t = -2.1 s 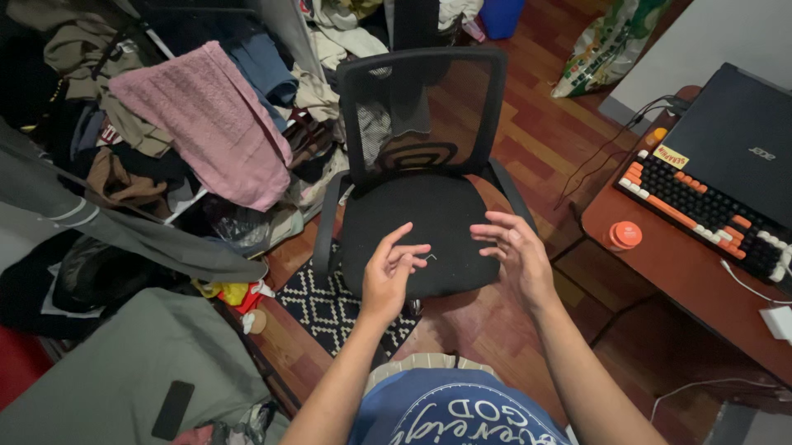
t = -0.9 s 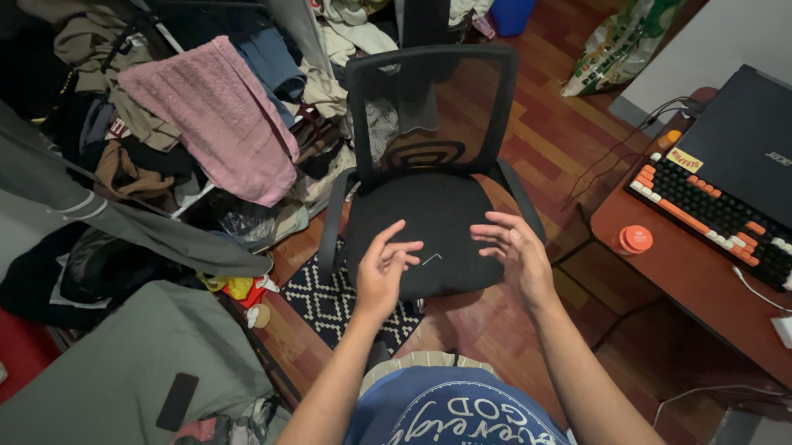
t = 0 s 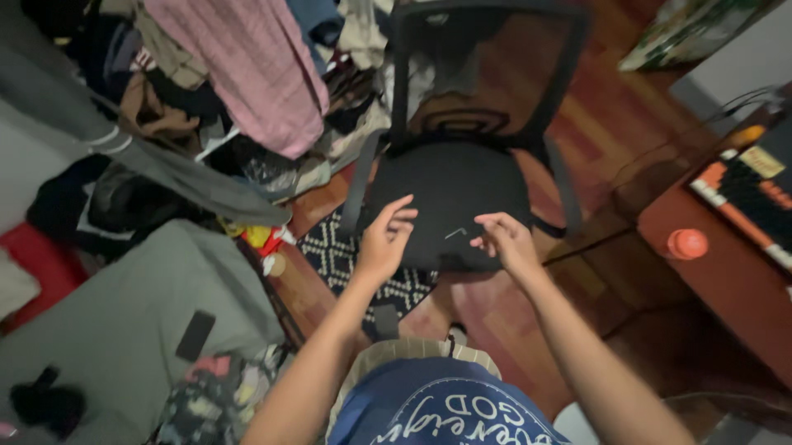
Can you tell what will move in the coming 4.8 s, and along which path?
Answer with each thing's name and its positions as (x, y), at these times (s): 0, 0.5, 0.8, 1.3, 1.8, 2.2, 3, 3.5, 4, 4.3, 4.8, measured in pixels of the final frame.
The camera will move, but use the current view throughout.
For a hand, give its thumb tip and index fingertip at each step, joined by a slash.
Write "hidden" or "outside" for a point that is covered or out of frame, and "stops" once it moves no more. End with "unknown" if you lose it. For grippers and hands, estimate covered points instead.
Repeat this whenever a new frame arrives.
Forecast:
black mesh office chair: (458, 145) (458, 145) (458, 145) (448, 155) (443, 149) (414, 152) (400, 172) (413, 173) (456, 182) (470, 190) (492, 206)
small silver hex key: (457, 231) (453, 243) (454, 247) (416, 178) hidden hidden hidden hidden (432, 226) (448, 240) (483, 264)
left hand: (407, 226)/(409, 198) (406, 221)/(411, 194) (399, 209)/(408, 180) (353, 174)/(334, 146) (359, 206)/(336, 186) (346, 228)/(339, 220) (350, 243)/(351, 239) (355, 238)/(356, 227) (386, 224)/(387, 198) (393, 232)/(397, 208) (413, 252)/(412, 229)
right hand: (486, 220)/(476, 219) (448, 248)/(456, 247) (452, 244)/(464, 257) (422, 163)/(416, 166) (370, 117)/(391, 121) (327, 151)/(348, 143) (354, 252)/(368, 239) (369, 239)/(381, 234) (405, 236)/(419, 233) (420, 250)/(436, 247) (450, 272)/(466, 269)

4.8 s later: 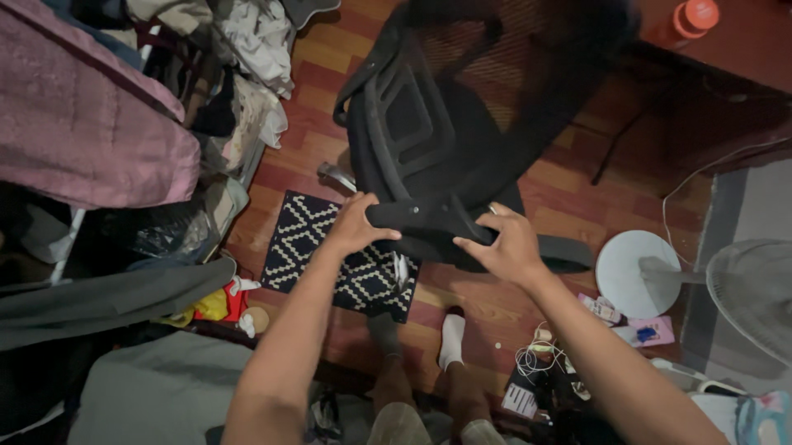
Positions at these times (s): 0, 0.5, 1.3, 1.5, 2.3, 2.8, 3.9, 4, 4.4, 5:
black mesh office chair: (439, 124) (444, 137) (469, 168) (471, 175) (485, 192) (497, 197) (503, 221) (502, 220) (493, 226) (472, 220)
small silver hex key: (493, 210) (515, 220) hidden hidden hidden hidden hidden hidden hidden hidden
silver armrest bolt: (415, 209) (432, 220) (459, 256) (462, 260) (466, 276) (481, 270) (481, 278) (480, 278) (472, 278) (464, 274)
left hand: (395, 239)/(376, 213) (412, 249)/(393, 212) (433, 276)/(417, 249) (436, 279)/(420, 251) (436, 288)/(428, 261) (452, 281)/(446, 254) (454, 284)/(456, 256) (452, 284)/(455, 256) (446, 282)/(450, 255) (441, 280)/(442, 253)
right hand: (460, 243)/(475, 228) (475, 247)/(497, 236) (493, 282)/(519, 272) (494, 287)/(519, 278) (494, 306)/(513, 298) (507, 299)/(527, 293) (503, 310)/(520, 310) (500, 310)/(517, 310) (491, 312)/(506, 312) (481, 301)/(499, 295)

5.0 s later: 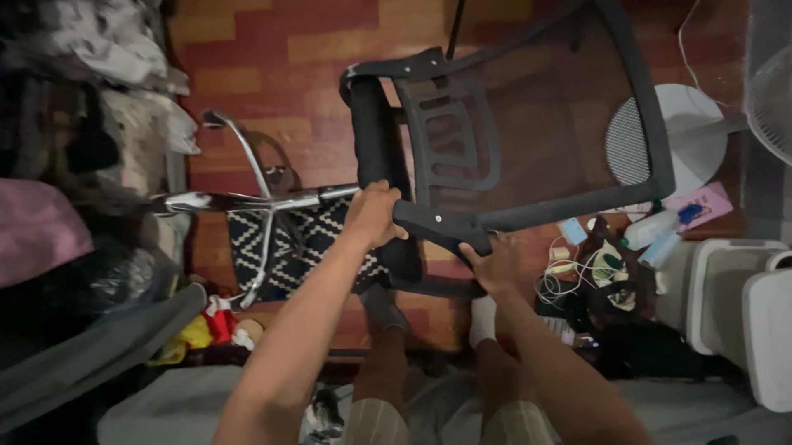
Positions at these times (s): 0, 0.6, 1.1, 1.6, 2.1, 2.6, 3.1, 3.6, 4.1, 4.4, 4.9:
black mesh office chair: (427, 155) (416, 137) (413, 144) (433, 159) (417, 164) stops
small silver hex key: hidden hidden hidden (448, 192) (451, 203) (440, 219) (441, 218) (439, 222) (436, 221) stops
left hand: (404, 238)/(396, 206) (404, 226)/(399, 198) (409, 233)/(401, 201) (446, 237)/(431, 206) (454, 232)/(428, 207) (438, 231)/(417, 206) (421, 227)/(407, 205) (413, 222)/(406, 231) (422, 224)/(413, 235) stops
right hand: (460, 246)/(480, 232) (452, 241)/(473, 222) (459, 199)/(455, 194) (455, 184)/(446, 181) (452, 200)/(446, 193) (448, 219)/(451, 217) (448, 223)/(445, 215) (446, 223)/(444, 216) (433, 217)/(435, 214) (438, 220)/(441, 215) (435, 224)/(434, 219)

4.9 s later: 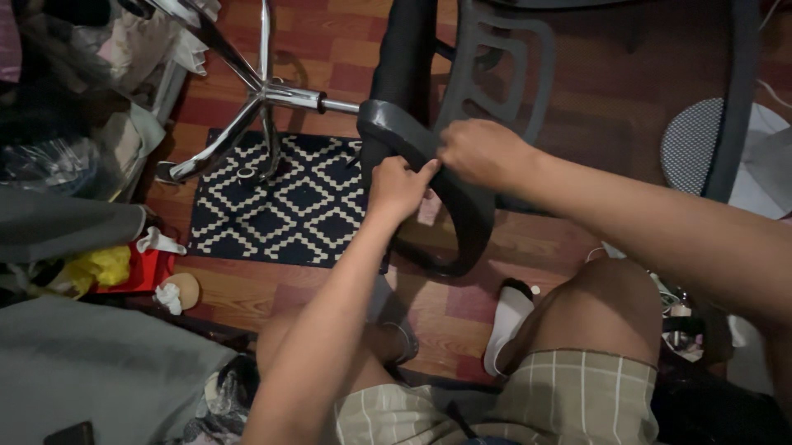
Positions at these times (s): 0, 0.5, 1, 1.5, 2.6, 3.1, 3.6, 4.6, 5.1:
small silver hex key: (450, 152) (447, 147) (450, 147) hidden (453, 156) (448, 154) (457, 153) (454, 139) (452, 132)
left hand: (438, 161)/(426, 176) (435, 162)/(422, 178) (428, 143)/(408, 176) (425, 146)/(411, 183) (425, 144)/(410, 184) (421, 143)/(406, 183) (423, 144)/(407, 185) (426, 134)/(408, 173) (427, 136)/(408, 175)
right hand: (455, 164)/(455, 160) (447, 157)/(458, 159) (447, 150)/(457, 161) (442, 151)/(467, 167) (462, 159)/(448, 142) (466, 148)/(455, 138) (457, 147)/(479, 134) (454, 164)/(453, 159) (465, 169)/(465, 151)

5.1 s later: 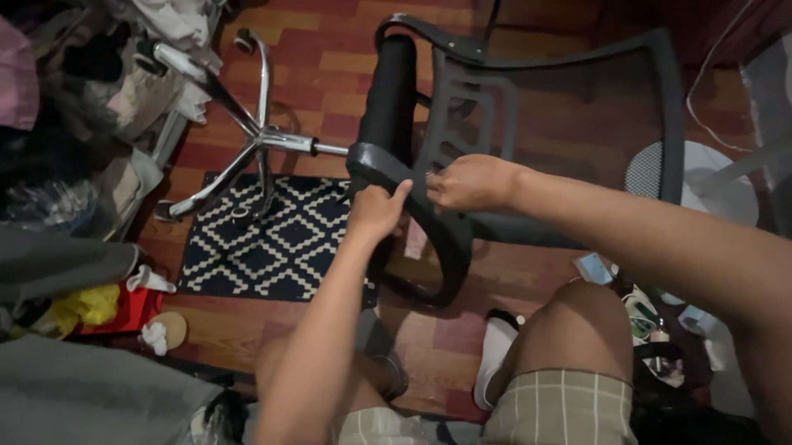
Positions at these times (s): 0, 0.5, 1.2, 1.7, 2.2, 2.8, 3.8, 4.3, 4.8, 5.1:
right hand: (445, 208)/(444, 193) (425, 183)/(444, 186) (437, 180)/(449, 201) (439, 199)/(452, 186) (432, 186)/(456, 202) (456, 193)/(450, 191) (438, 180)/(441, 165) (454, 185)/(455, 178) (450, 191)/(473, 185) (437, 193)/(464, 199)

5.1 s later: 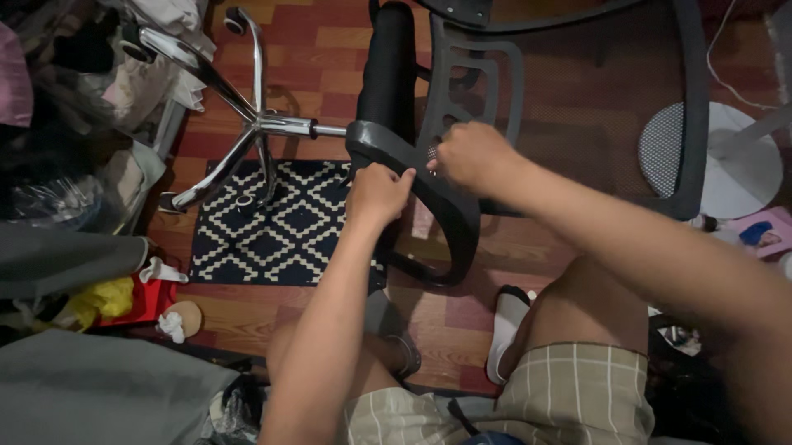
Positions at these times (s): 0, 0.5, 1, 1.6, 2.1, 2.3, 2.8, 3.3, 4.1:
left hand: (412, 169)/(401, 194) (427, 168)/(422, 163) (424, 174)/(424, 169) (408, 170)/(403, 135) (408, 171)/(402, 139) (408, 172)/(401, 137) (408, 171)/(402, 138) (407, 170)/(401, 137) (404, 177)/(396, 134)
right hand: (435, 170)/(463, 175) (428, 158)/(440, 177) (450, 171)/(426, 171) (459, 175)/(445, 174) (439, 158)/(447, 179) (435, 165)/(453, 155) (462, 164)/(442, 159) (444, 176)/(446, 162) (455, 164)/(438, 149)

